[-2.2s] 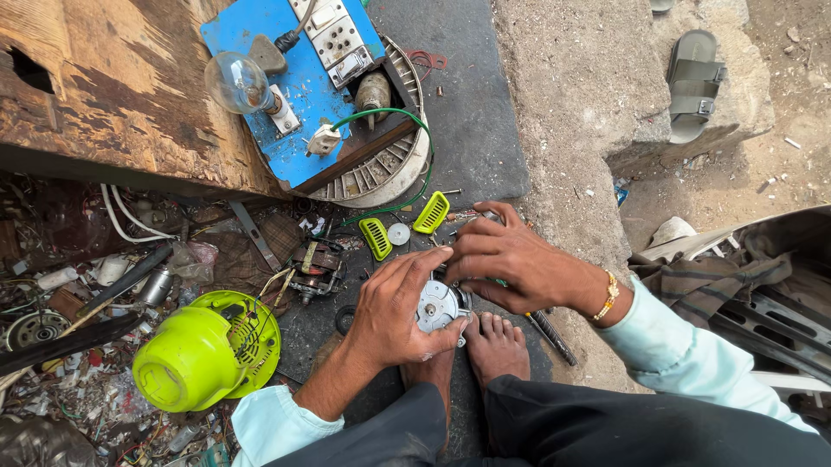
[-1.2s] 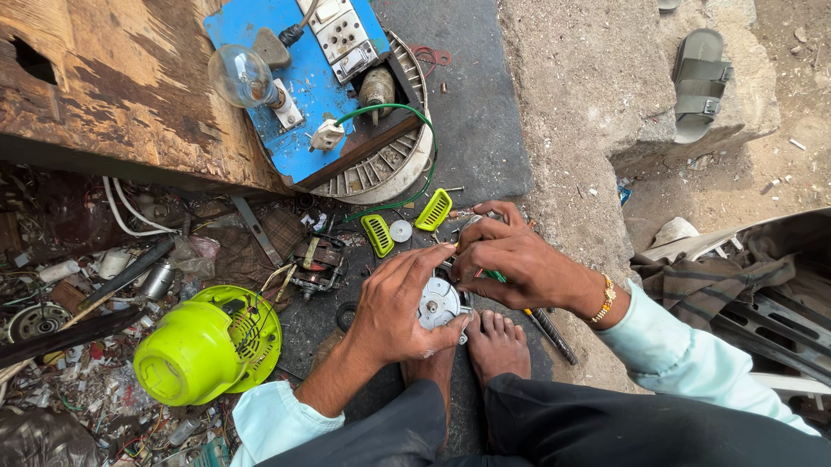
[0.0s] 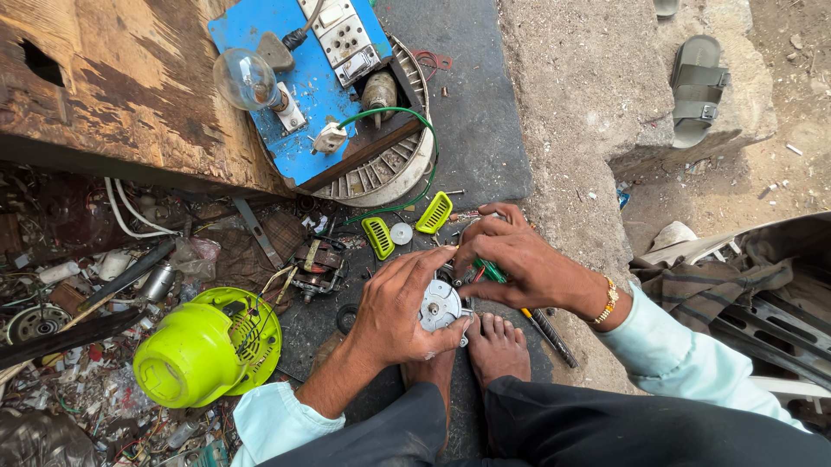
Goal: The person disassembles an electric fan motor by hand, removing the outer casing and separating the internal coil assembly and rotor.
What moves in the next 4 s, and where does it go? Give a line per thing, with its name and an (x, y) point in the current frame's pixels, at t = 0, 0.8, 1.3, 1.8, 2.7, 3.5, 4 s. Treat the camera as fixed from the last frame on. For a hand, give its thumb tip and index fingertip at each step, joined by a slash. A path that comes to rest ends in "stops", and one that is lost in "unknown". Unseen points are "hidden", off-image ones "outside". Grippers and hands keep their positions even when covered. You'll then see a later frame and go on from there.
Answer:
silver motor end bracket with rotor: (439, 307) (437, 306) (440, 306) (439, 306) (439, 305) (437, 307) (421, 323)
left hand: (465, 325)/(449, 247) (466, 323)/(447, 247) (466, 322)/(449, 246) (467, 323)/(450, 246) (466, 323)/(450, 245) (461, 323)/(448, 254) (441, 362)/(434, 281)
right hand: (463, 300)/(461, 274) (460, 299)/(468, 271) (463, 300)/(467, 273) (465, 298)/(461, 274) (466, 292)/(501, 284) (465, 196)/(468, 188) (482, 265)/(486, 256)

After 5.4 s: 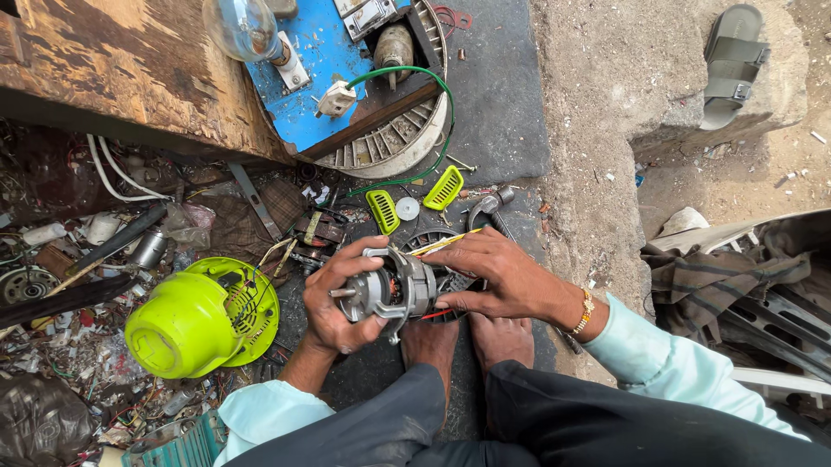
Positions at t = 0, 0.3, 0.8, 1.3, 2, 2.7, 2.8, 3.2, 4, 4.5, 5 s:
silver motor end bracket with rotor: (371, 293) (372, 295) (367, 287) (385, 286) (377, 279) (386, 280) (388, 282) (392, 286) (379, 275) stops
motor stator with copper coils and wires: (417, 285) (420, 287) (416, 288) (429, 293) (423, 279) (435, 274) (438, 276) (444, 280) (465, 274) (460, 274) (447, 278)
left hand: (385, 314)/(378, 261) (389, 316)/(378, 262) (368, 309)/(367, 252) (382, 273)/(387, 256) (365, 268)/(377, 250) (404, 311)/(382, 250) (416, 317)/(389, 252) (420, 322)/(391, 254) (393, 307)/(374, 241) (376, 293)/(373, 242) (375, 289)/(370, 243)
right hand: (444, 311)/(424, 257) (448, 313)/(427, 262) (439, 340)/(422, 251) (443, 293)/(430, 254) (443, 321)/(438, 256) (462, 302)/(452, 259) (455, 307)/(458, 251) (445, 324)/(448, 253) (461, 321)/(468, 246) (456, 320)/(465, 249) (444, 325)/(455, 252)

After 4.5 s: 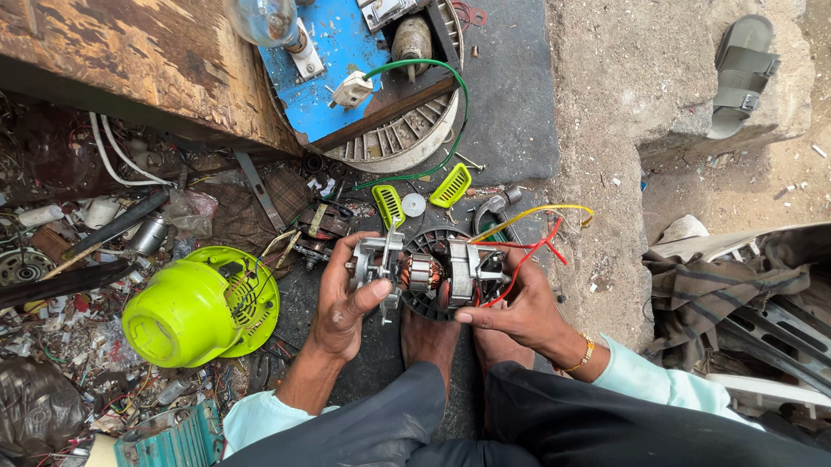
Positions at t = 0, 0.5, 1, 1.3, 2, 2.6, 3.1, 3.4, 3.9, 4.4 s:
silver motor end bracket with rotor: (382, 269) (378, 267) (343, 280) (346, 279) (363, 278) (393, 268) stops
motor stator with copper coils and wires: (465, 272) (453, 276) (436, 281) (439, 284) (448, 284) (453, 274) (449, 275) stops
left hand: (382, 289)/(378, 237) (380, 285)/(374, 238) (353, 295)/(339, 247) (354, 292)/(338, 252) (376, 301)/(359, 248) (406, 293)/(387, 240) (397, 288)/(381, 243) (398, 294)/(382, 242) stops
right hand: (460, 319)/(471, 248) (449, 324)/(461, 250) (437, 330)/(446, 260) (441, 330)/(447, 269) (451, 327)/(452, 261) (455, 314)/(466, 261) (453, 316)/(463, 267) (462, 319)/(462, 265) (460, 321)/(458, 258) (460, 317)/(459, 258)

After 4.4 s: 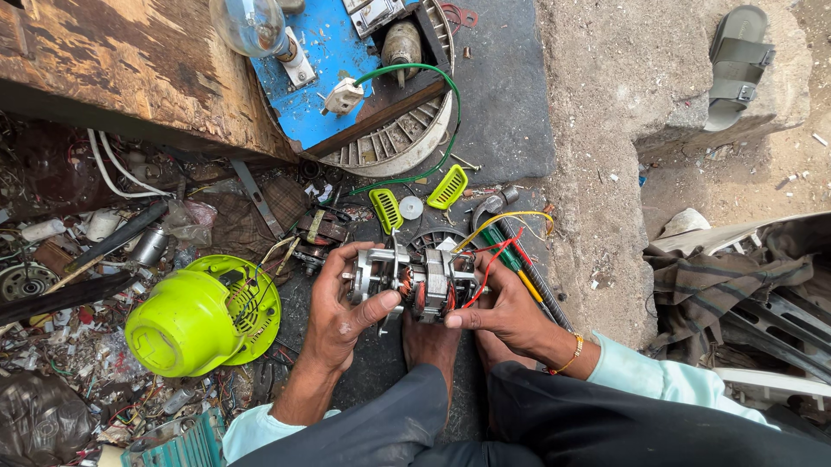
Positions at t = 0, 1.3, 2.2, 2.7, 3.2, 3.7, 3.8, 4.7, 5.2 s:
silver motor end bracket with rotor: (380, 276) (322, 288) (290, 327) (304, 321) (308, 314) (312, 308) (309, 309) (295, 312) (295, 312)
left hand: (392, 300)/(375, 246) (277, 279)/(315, 259) (304, 324)/(282, 299) (323, 314)/(292, 294) (335, 317)/(303, 289) (329, 310)/(304, 284) (323, 308)/(293, 286) (317, 288)/(316, 271) (307, 307)/(306, 295)
right hand: (452, 320)/(451, 262) (472, 317)/(449, 264) stops

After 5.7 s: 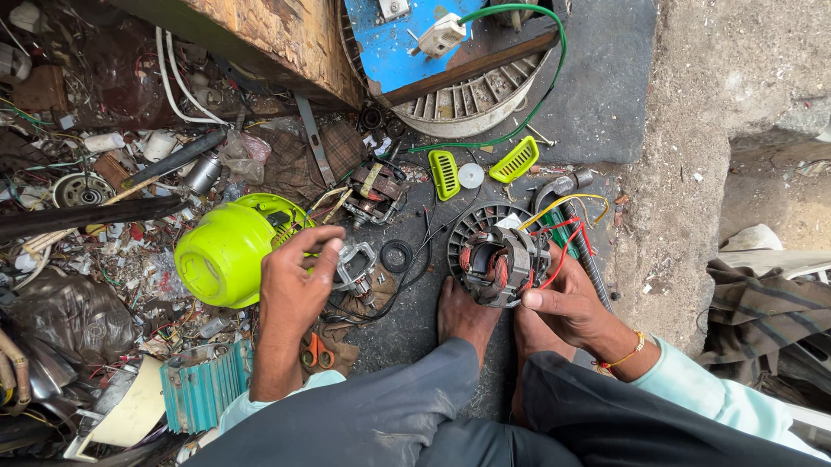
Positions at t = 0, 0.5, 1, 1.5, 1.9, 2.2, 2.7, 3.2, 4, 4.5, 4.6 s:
motor stator with copper coils and wires: (497, 265) (491, 264) (468, 257) (426, 236) (419, 232) (423, 238) (463, 259) (482, 257) (494, 261) stops
left hand: (338, 243)/(340, 229) (457, 323)/(447, 238) (491, 308)/(454, 206) (445, 276)/(434, 213) (430, 269)/(429, 212) (446, 281)/(432, 216) (487, 298)/(448, 224) (490, 287)/(478, 230) (484, 313)/(476, 229) (492, 320)/(481, 323) (479, 309)/(483, 307)
right hand: (528, 299)/(510, 238) (518, 296)/(502, 241) (542, 267)/(486, 240) (530, 249)/(477, 252) (491, 278)/(475, 262) (497, 283)/(487, 270) (548, 270)/(539, 259) (552, 261)/(542, 248) (552, 259)/(543, 243) (543, 282)/(537, 271) (537, 286)/(529, 277)

